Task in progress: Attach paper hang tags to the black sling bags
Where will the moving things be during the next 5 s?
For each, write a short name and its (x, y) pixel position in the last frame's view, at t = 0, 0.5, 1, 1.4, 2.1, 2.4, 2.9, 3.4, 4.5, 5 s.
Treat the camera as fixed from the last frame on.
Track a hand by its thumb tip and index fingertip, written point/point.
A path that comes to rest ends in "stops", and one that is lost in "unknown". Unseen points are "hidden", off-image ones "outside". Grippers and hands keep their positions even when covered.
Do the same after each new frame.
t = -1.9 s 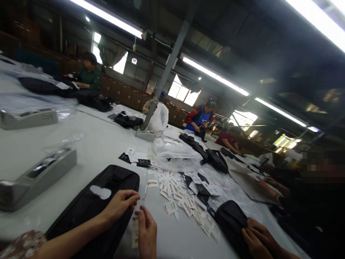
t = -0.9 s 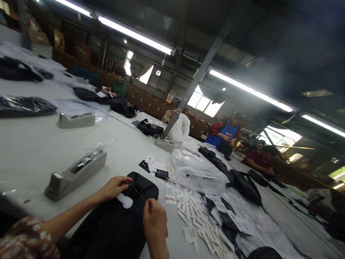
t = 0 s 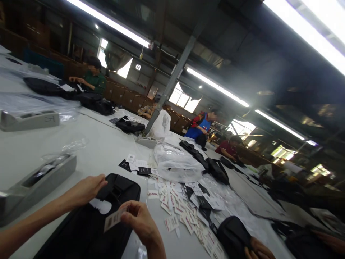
small white barcode tag: (112, 220) (111, 208) (124, 196) (118, 190) (118, 195) (119, 195) (119, 195) (120, 203) hidden hidden
black and white hang tag set: hidden hidden hidden hidden hidden hidden hidden hidden (143, 161) (150, 161)
left hand: (108, 181)/(102, 187) (119, 191)/(115, 200) (114, 176)/(107, 184) (112, 181)/(111, 182) (113, 193)/(110, 198) (114, 193)/(110, 198) (114, 195)/(110, 200) (113, 191)/(111, 197) unknown
right hand: (121, 212)/(118, 209) (121, 203)/(119, 200) (123, 203)/(117, 202) (116, 195)/(117, 191) (112, 195)/(110, 196) (114, 195)/(110, 197) (115, 198)/(110, 201) (118, 196)/(123, 190) (147, 164)/(145, 160) (149, 161)/(147, 163)

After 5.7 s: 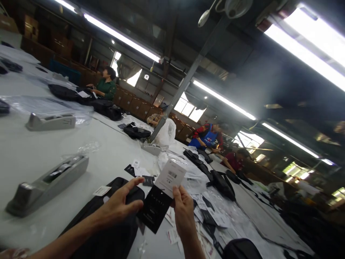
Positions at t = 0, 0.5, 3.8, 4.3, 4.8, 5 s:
black sling bag: (108, 224) (108, 224) (108, 224) (108, 224) (117, 223) (114, 226)
black and white hang tag set: (162, 194) outside hidden hidden hidden hidden
left hand: (142, 199)/(145, 181) (125, 257)/(126, 251) unknown
right hand: (174, 185)/(168, 181) outside unknown

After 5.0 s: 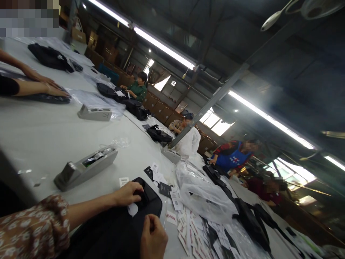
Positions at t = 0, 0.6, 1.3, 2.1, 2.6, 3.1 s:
black sling bag: (123, 227) (119, 218) (121, 224) stops
black and white hang tag set: hidden (164, 220) hidden hidden (152, 214) (164, 219)
left hand: (139, 198)/(142, 196) (141, 193)/(143, 193) (146, 178)/(149, 180) (146, 180)/(147, 181) (147, 193)/(146, 191) (145, 216)/(150, 210)
right hand: (149, 215)/(145, 218) (146, 196)/(140, 200) (149, 182)/(146, 182) (152, 185)/(149, 189) (147, 221)/(155, 199) (172, 205)/(166, 216)

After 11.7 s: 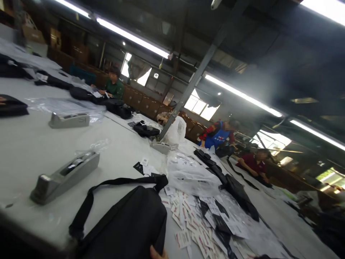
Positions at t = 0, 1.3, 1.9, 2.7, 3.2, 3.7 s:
black sling bag: (129, 227) (138, 219) (139, 201) (149, 181) (145, 182) (132, 185)
right hand: (151, 239)/(150, 229) (152, 225)/(152, 221) (154, 171)/(156, 157) (194, 111)/(191, 109) (186, 115)/(181, 112) (190, 102)/(179, 112)

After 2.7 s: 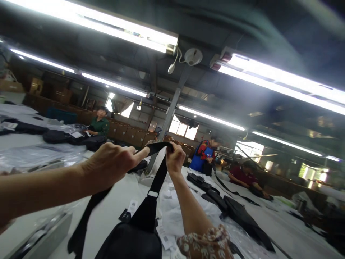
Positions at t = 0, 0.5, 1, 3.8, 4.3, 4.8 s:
black sling bag: (131, 241) (127, 243) (110, 254) outside outside outside
left hand: (127, 163)/(147, 149) (151, 158)/(149, 165) (159, 131)/(161, 136) (127, 230)/(133, 237) (115, 230)/(128, 235) (121, 250)/(126, 240)
right hand: (169, 145)/(167, 143) (163, 150)/(158, 148) (163, 141)/(156, 149) unknown

